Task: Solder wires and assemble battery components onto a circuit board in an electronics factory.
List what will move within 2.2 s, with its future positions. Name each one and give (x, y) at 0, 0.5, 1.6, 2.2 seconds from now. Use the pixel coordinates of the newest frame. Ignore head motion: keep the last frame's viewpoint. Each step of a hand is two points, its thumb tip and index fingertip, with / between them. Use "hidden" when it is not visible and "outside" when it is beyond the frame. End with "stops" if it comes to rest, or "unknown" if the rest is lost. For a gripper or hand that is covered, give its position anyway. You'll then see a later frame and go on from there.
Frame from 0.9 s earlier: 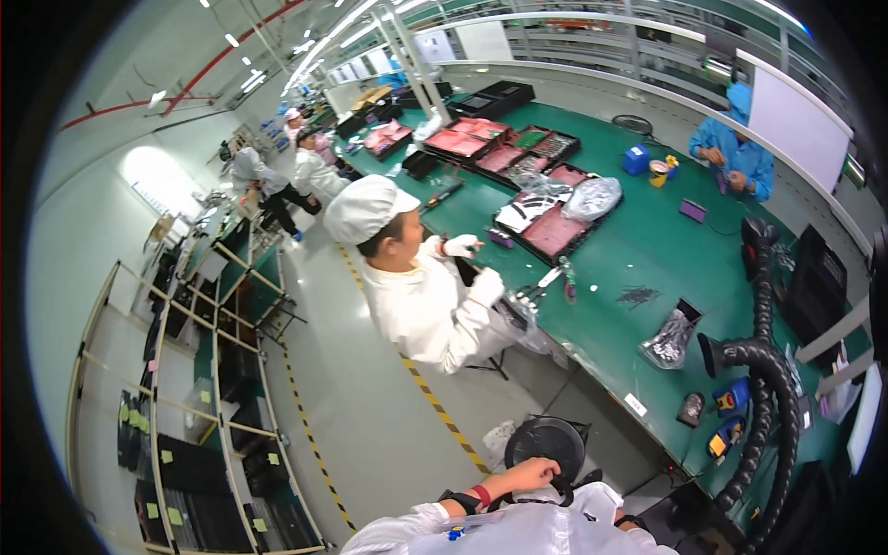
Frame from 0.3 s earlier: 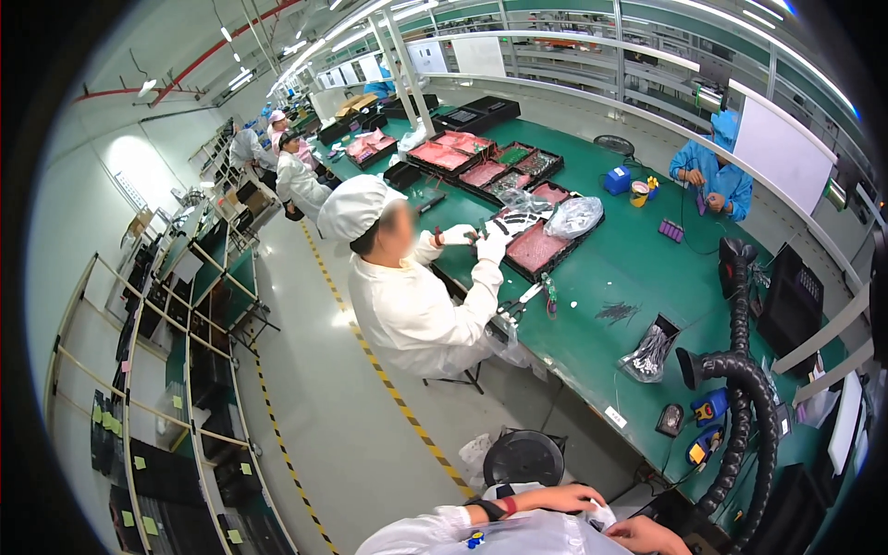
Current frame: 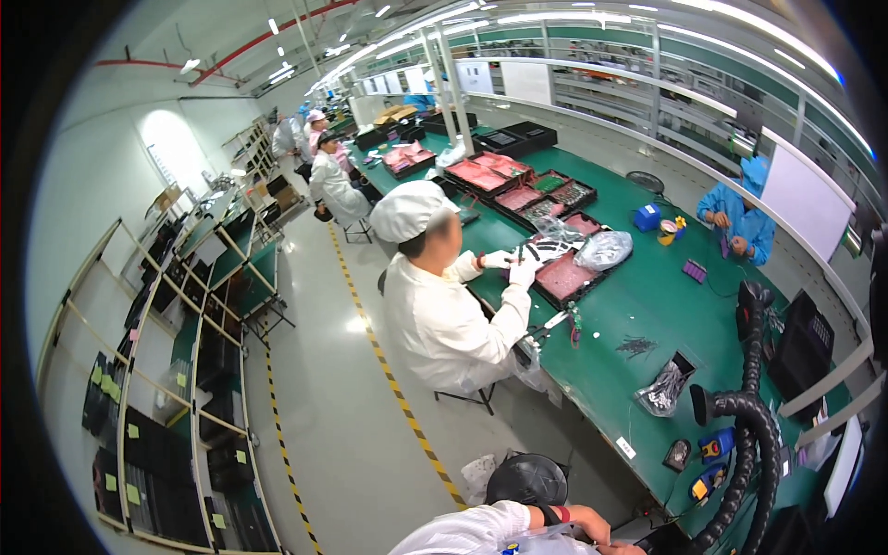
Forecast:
right hand: (606, 547)/(600, 541) (598, 554)/(594, 543) outside/(601, 540) outside/(604, 544)

